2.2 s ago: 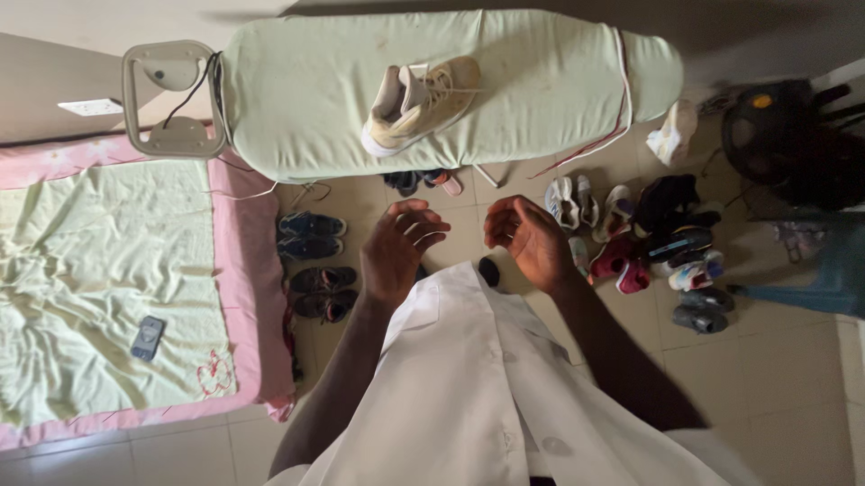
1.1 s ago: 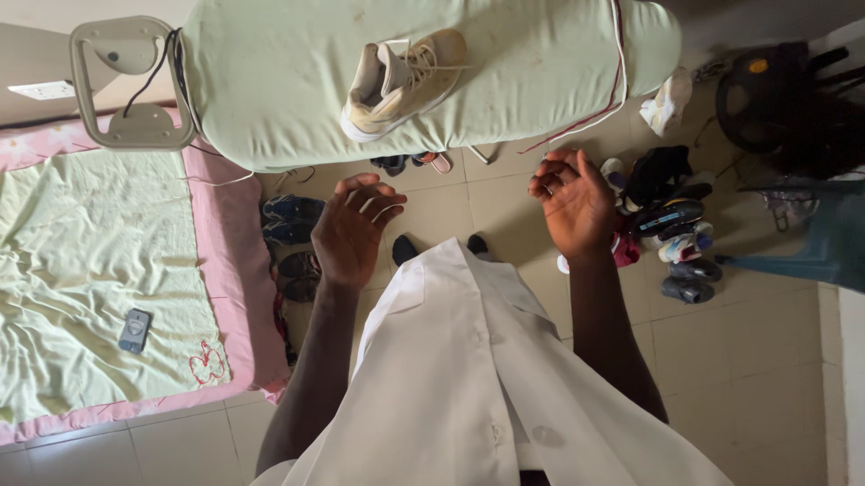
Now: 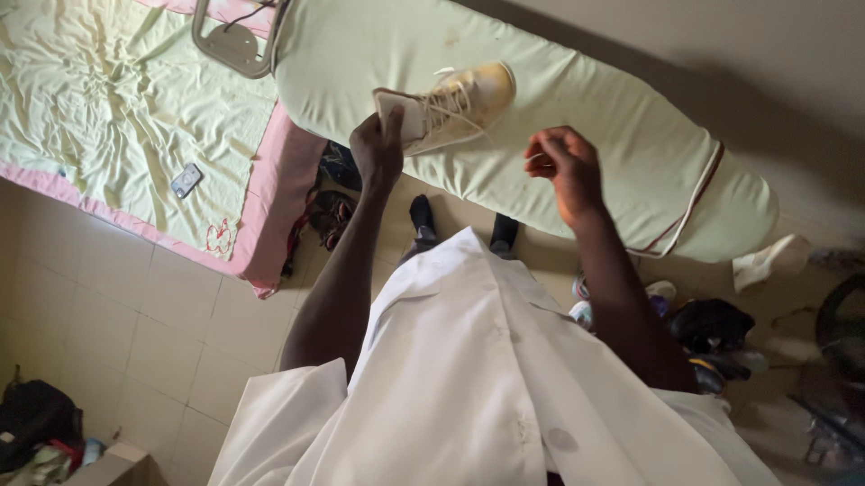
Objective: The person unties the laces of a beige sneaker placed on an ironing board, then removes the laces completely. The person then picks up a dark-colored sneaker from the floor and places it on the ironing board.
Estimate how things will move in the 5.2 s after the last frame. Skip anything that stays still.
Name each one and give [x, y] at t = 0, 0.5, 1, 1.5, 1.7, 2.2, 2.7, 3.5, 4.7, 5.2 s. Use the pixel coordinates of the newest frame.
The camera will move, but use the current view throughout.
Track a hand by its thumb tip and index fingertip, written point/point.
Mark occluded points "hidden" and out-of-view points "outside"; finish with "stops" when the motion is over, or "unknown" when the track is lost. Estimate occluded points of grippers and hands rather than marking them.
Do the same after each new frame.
beige sneaker: [447, 111] [451, 102] [451, 97] [450, 99] [446, 93] [444, 89] [435, 90] [437, 91] [447, 95] [445, 93]
white shoelace: [449, 105] [398, 91] [381, 78] [378, 81] [379, 85] [365, 88] [387, 100] [384, 94] [402, 112] [380, 94]
left hand: [397, 109]/[395, 132] [406, 131]/[409, 126] [404, 119]/[412, 115] [402, 125]/[407, 115] [400, 126]/[403, 115] [402, 130]/[404, 121] [393, 131]/[395, 120] [395, 132]/[399, 121] stops
right hand: [544, 135]/[537, 142] [440, 133]/[440, 124] [447, 125]/[451, 123] [444, 134]/[449, 132] [455, 126]/[455, 123] [435, 132]/[443, 125] [476, 114]/[483, 113] [459, 119]/[459, 121] [513, 113]/[513, 118] [449, 129]/[450, 125]

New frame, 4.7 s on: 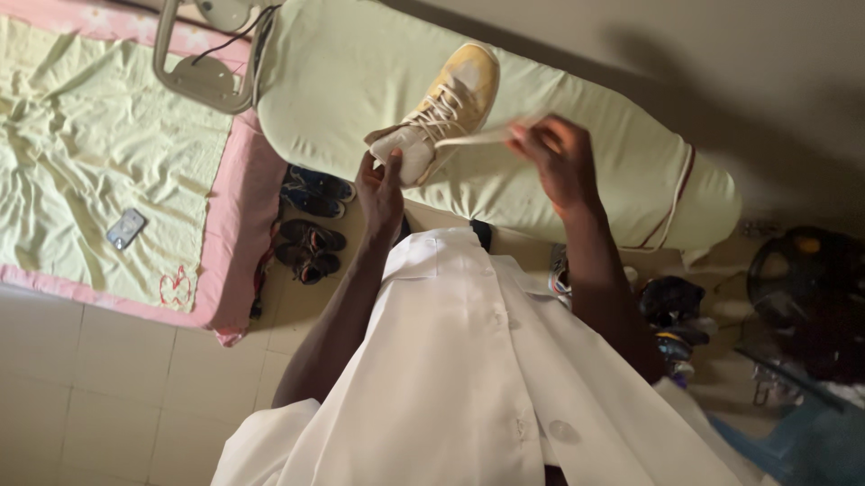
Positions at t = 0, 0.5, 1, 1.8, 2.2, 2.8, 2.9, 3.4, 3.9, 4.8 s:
beige sneaker: [439, 113] [436, 111] [438, 112] [435, 108] [433, 106] [429, 103] [430, 102] [425, 99] [428, 99] [444, 123]
white shoelace: [456, 135] [433, 113] [436, 113] [432, 112] [431, 111] [429, 109] [431, 108] [430, 103] [438, 99] [442, 109]
left hand: [395, 151]/[395, 140] [392, 151]/[392, 141] [394, 148]/[393, 137] [391, 145]/[392, 135] [388, 145]/[388, 133] [387, 145]/[388, 134] [387, 145]/[389, 134] [385, 143]/[386, 132] [388, 143]/[388, 133] [412, 144]/[412, 133]
right hand: [517, 126]/[515, 131] [443, 147]/[442, 142] [446, 141]/[448, 144] [451, 137]/[449, 141] [457, 132]/[452, 140] [463, 135]/[457, 138] [447, 145]/[449, 141] [449, 139]/[453, 136] [449, 135]/[453, 133] [449, 61]/[442, 68]

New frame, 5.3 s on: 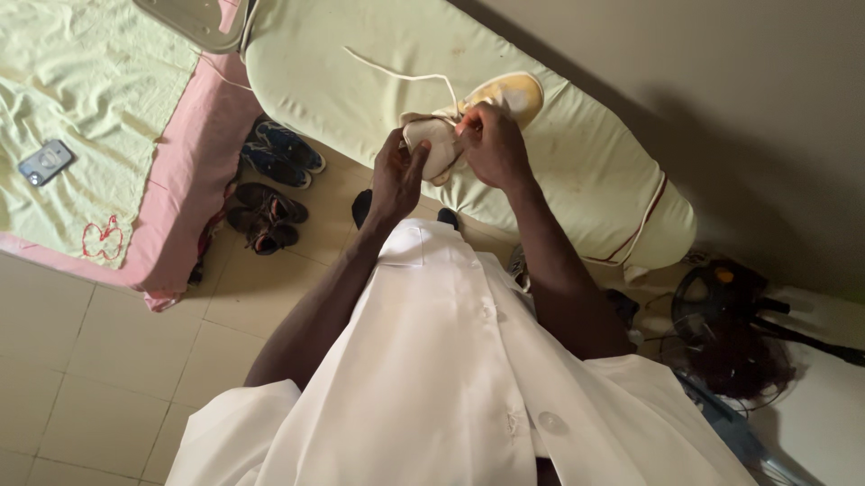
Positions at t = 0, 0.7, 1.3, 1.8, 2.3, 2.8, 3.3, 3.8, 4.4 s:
beige sneaker: [466, 121] [465, 132] [466, 138] [475, 145] [478, 146] [478, 144] stops
white shoelace: [450, 97] [449, 86] [451, 93] [468, 127] [476, 127] [482, 132] [470, 127] [461, 104] [469, 107]
right hand: [459, 127]/[465, 127] [459, 100]/[457, 98] [463, 114]/[464, 105] [471, 125]/[472, 120] [477, 122]/[481, 119] [494, 104]/[491, 105] [471, 107]/[470, 101] [468, 121]/[463, 116] [486, 88]/[493, 80]

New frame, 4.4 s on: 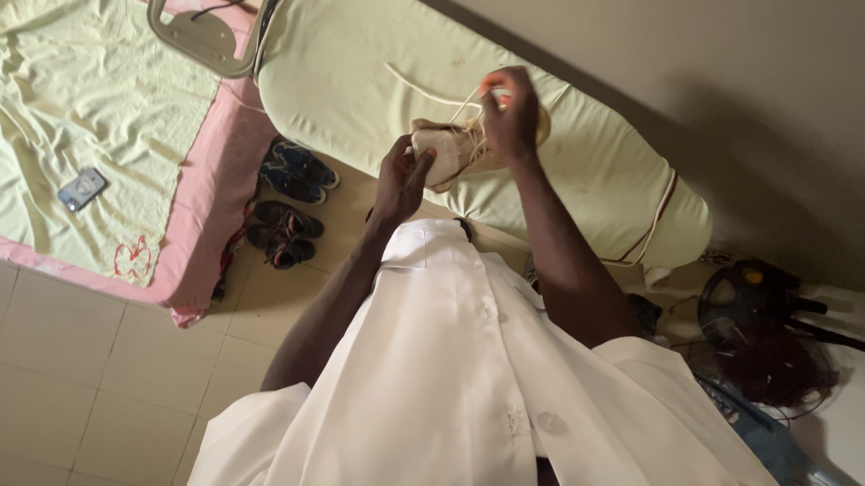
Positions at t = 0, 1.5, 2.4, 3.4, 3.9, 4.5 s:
beige sneaker: [472, 142] [471, 137] [460, 120] [454, 110] stops
white shoelace: [466, 111] [496, 150] [458, 115] [451, 106] stops
left hand: [431, 152]/[431, 140] [422, 147]/[423, 140] [406, 142]/[407, 134] stops
right hand: [481, 91]/[488, 83] [579, 161]/[576, 165] [462, 142]/[464, 152] [454, 136]/[466, 138] [459, 141]/[465, 140] [461, 141]/[464, 139]

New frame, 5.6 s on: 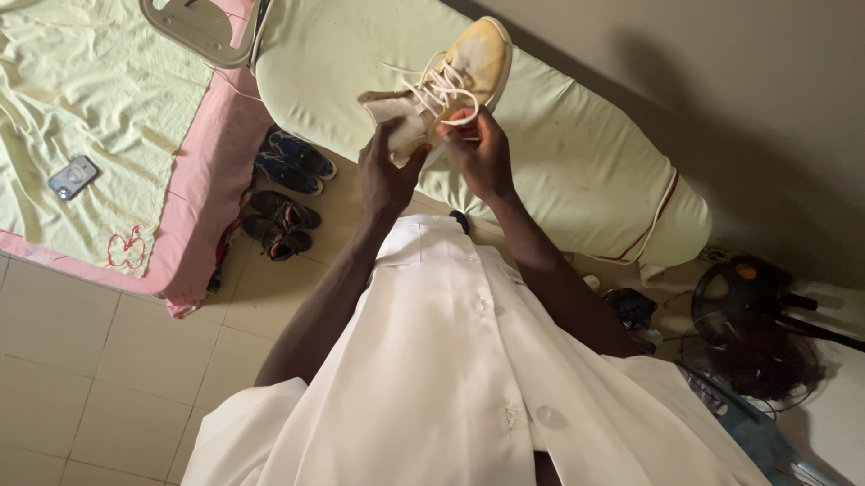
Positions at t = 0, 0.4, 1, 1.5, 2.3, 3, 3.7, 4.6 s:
white shoelace: [443, 93] [446, 91] [447, 90] [441, 89] [438, 86] [440, 81] [438, 78] [463, 91]
right hand: [445, 129]/[452, 124] [462, 119]/[460, 118] [447, 127]/[451, 126] [467, 119]/[466, 124] [452, 123]/[452, 121] [438, 130]/[448, 122] [453, 107]/[450, 107] [589, 79]/[581, 99]

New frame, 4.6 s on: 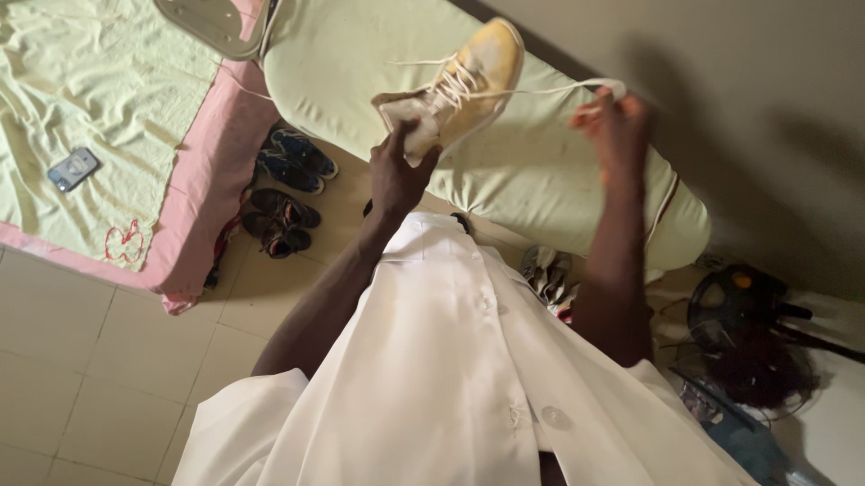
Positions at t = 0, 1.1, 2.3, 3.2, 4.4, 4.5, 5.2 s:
beige sneaker: [456, 92] [490, 137] [484, 144] [471, 107] [463, 101] stops
white shoelace: [473, 90] [513, 126] [478, 138] [473, 110] [464, 91] [458, 99] [467, 82]
left hand: [439, 149]/[420, 120] [476, 175]/[473, 127] [472, 176]/[457, 135] [449, 128]/[453, 107] [437, 121]/[442, 100] stops
right hand: [600, 82]/[591, 102] [517, 118]/[521, 133] [490, 126]/[486, 125] [485, 114]/[485, 106] [464, 102]/[467, 71] [464, 100]/[463, 90] [476, 69]/[480, 56]

